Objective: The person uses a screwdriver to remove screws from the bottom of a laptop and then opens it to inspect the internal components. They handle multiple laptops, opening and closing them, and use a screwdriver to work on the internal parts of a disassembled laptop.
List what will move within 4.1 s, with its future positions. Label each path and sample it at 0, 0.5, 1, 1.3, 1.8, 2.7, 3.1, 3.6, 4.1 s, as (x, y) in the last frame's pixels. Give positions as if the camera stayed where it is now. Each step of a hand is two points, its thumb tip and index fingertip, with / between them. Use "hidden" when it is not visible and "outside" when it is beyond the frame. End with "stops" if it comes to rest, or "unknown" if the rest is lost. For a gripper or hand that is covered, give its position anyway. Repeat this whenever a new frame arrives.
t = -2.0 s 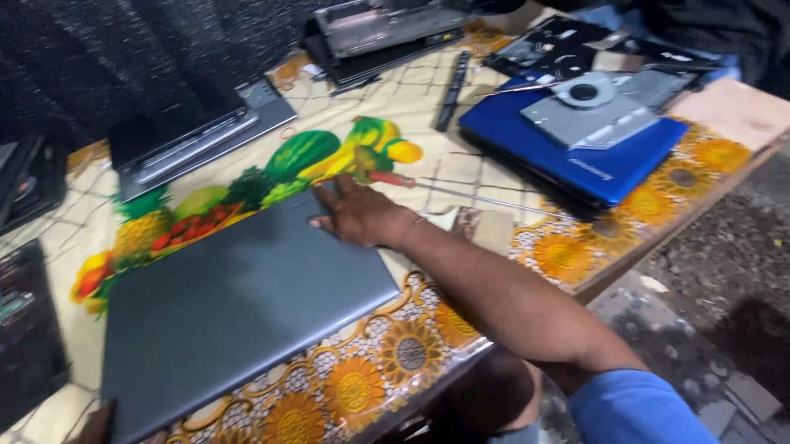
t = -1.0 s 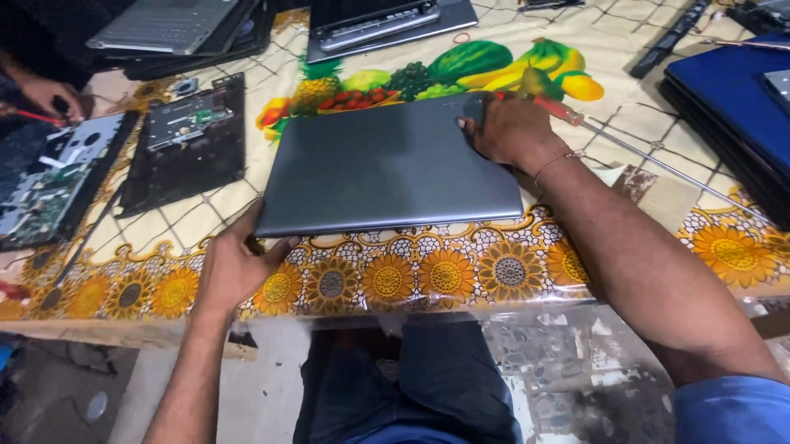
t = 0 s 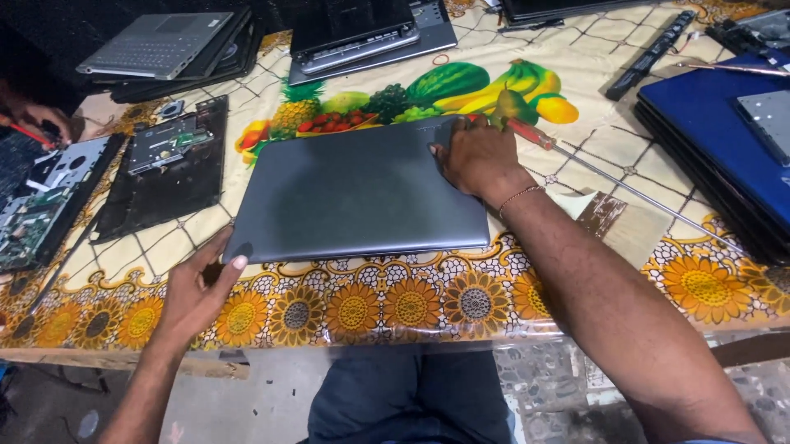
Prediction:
grey closed laptop: (358, 191) (366, 194) (396, 220) (400, 216) (391, 210) (383, 208) stops
left hand: (239, 256)/(229, 229) (234, 258)/(232, 227) (266, 276)/(245, 247) (258, 270)/(259, 256) (265, 276)/(234, 240) (209, 100)/(209, 107) (277, 30)/(293, 56) (299, 42)/(302, 57) (302, 33)/(305, 55)
right hand: (435, 144)/(462, 124) (424, 134)/(454, 132) (452, 137)/(460, 130) (452, 131)/(455, 116) (447, 137)/(463, 132) (407, 70)/(444, 81) outside/(425, 24) (385, 14)/(406, 27) (403, 20)/(413, 39)

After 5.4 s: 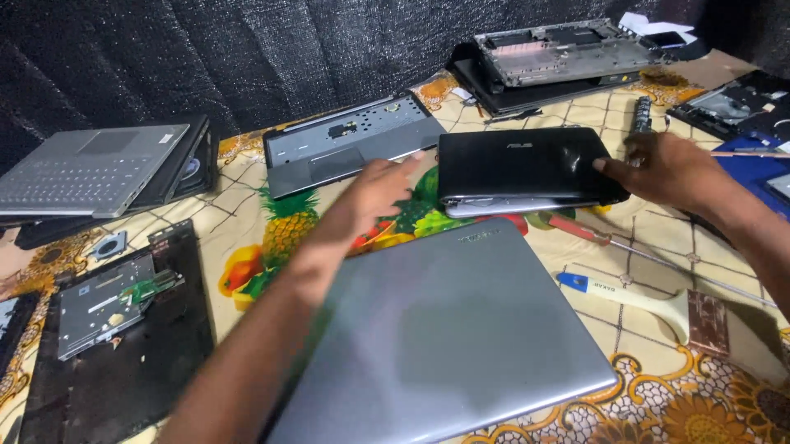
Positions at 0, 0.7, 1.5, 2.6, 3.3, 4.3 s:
grey closed laptop: (438, 339) (435, 336) (333, 154) (352, 132) (352, 125) (349, 141)
black ASUS netbook: (528, 165) (525, 168) (525, 168) (525, 168) (525, 168) (536, 135)
silver laptop bottom cover: (525, 206) (528, 172) stops
left hand: (419, 158)/(415, 169) (270, 359)/(292, 385) (191, 185)/(197, 212) (278, 147)/(261, 169) (314, 134)/(291, 147) (443, 158)/(414, 149)
right hand: (594, 167)/(623, 184) (543, 307)/(544, 328) (452, 110)/(470, 133) (412, 115)/(423, 113) (464, 86)/(480, 76) (619, 128)/(616, 142)

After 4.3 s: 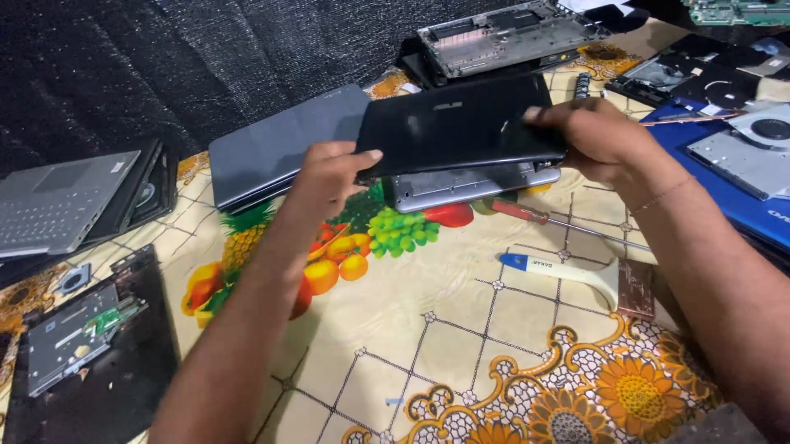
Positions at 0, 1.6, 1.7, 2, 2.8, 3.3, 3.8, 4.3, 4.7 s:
black ASUS netbook: (459, 123) (379, 347) (377, 348) (371, 346) (369, 345) (380, 340) (391, 329) (389, 333) (351, 314)
left hand: (377, 154)/(354, 148) (418, 250)/(424, 238) (378, 258)/(386, 245) outside/(312, 355) outside/(326, 371) outside/(328, 374) outside/(321, 370) (319, 433)/(300, 362) (236, 292)/(209, 336)
right hand: (532, 108)/(536, 121) outside outside/(403, 442) (467, 393)/(442, 324) (464, 380)/(427, 328) (484, 396)/(456, 339) outside/(442, 416) outside/(425, 430) outside/(421, 438)

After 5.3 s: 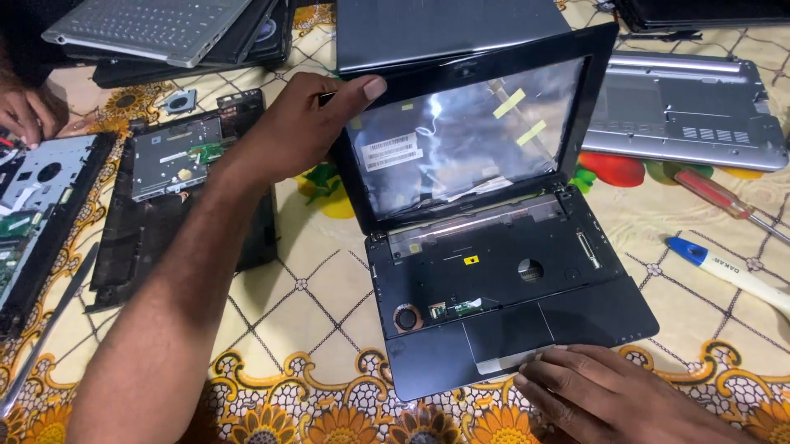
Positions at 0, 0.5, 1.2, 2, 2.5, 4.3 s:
black ASUS netbook: (488, 222) (480, 223) (473, 215) (474, 216) (462, 193) (459, 220)
black palmrest panel with touchpad: (506, 290) (506, 290) (493, 289) (486, 287) (570, 264) (691, 214)
left hand: (379, 84)/(318, 118) (372, 168)/(372, 176) (375, 222)/(382, 198) (373, 219)/(371, 230) (373, 218)/(382, 213) (336, 186)/(345, 202)
right hand: (558, 429)/(523, 375) outside/(524, 371) (526, 382)/(509, 314) (499, 255)/(516, 226) (629, 186)/(644, 199) (685, 199)/(708, 179)

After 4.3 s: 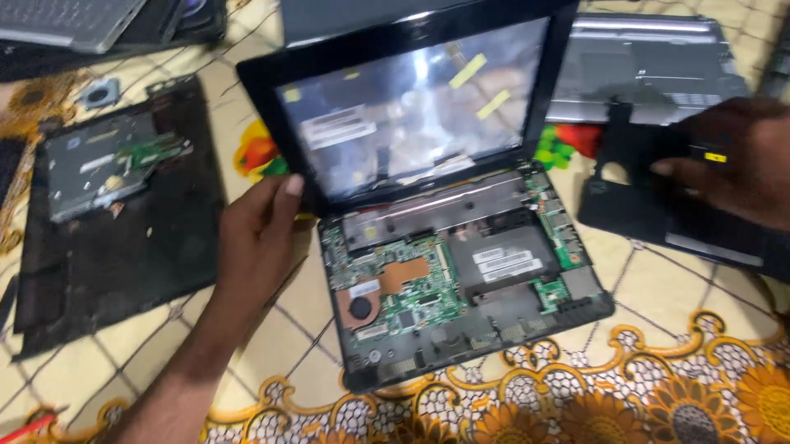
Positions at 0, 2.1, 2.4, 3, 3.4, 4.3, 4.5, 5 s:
black ASUS netbook: (438, 210) (405, 208) (406, 207) (406, 203) (413, 212) (416, 215) (417, 219) (428, 210)
black palmrest panel with touchpad: (697, 191) (616, 196) (604, 185) (596, 178) stops
left hand: (297, 185)/(310, 201) (285, 190)/(277, 162) (283, 185)/(288, 160) (284, 187)/(294, 166) (300, 192)/(295, 226) (306, 190)/(308, 218) (309, 192)/(312, 218) (330, 206)/(321, 198)
right hand: (663, 165)/(683, 142) (641, 154)/(675, 106) unknown

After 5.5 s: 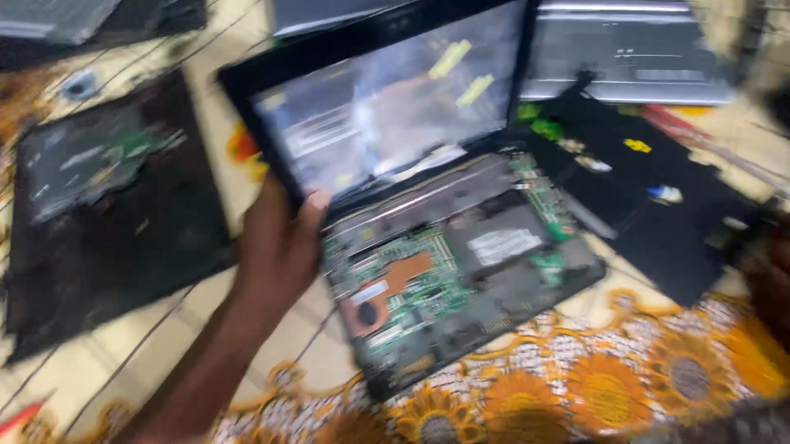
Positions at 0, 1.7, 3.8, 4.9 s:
black ASUS netbook: (420, 197) (399, 204) (397, 207) (391, 210)
long red-handled screwdriver: (716, 148) hidden (455, 131) (431, 130)
left hand: (319, 191)/(315, 160) (302, 221)/(313, 216) (411, 275)/(399, 271) (412, 272)/(414, 260)

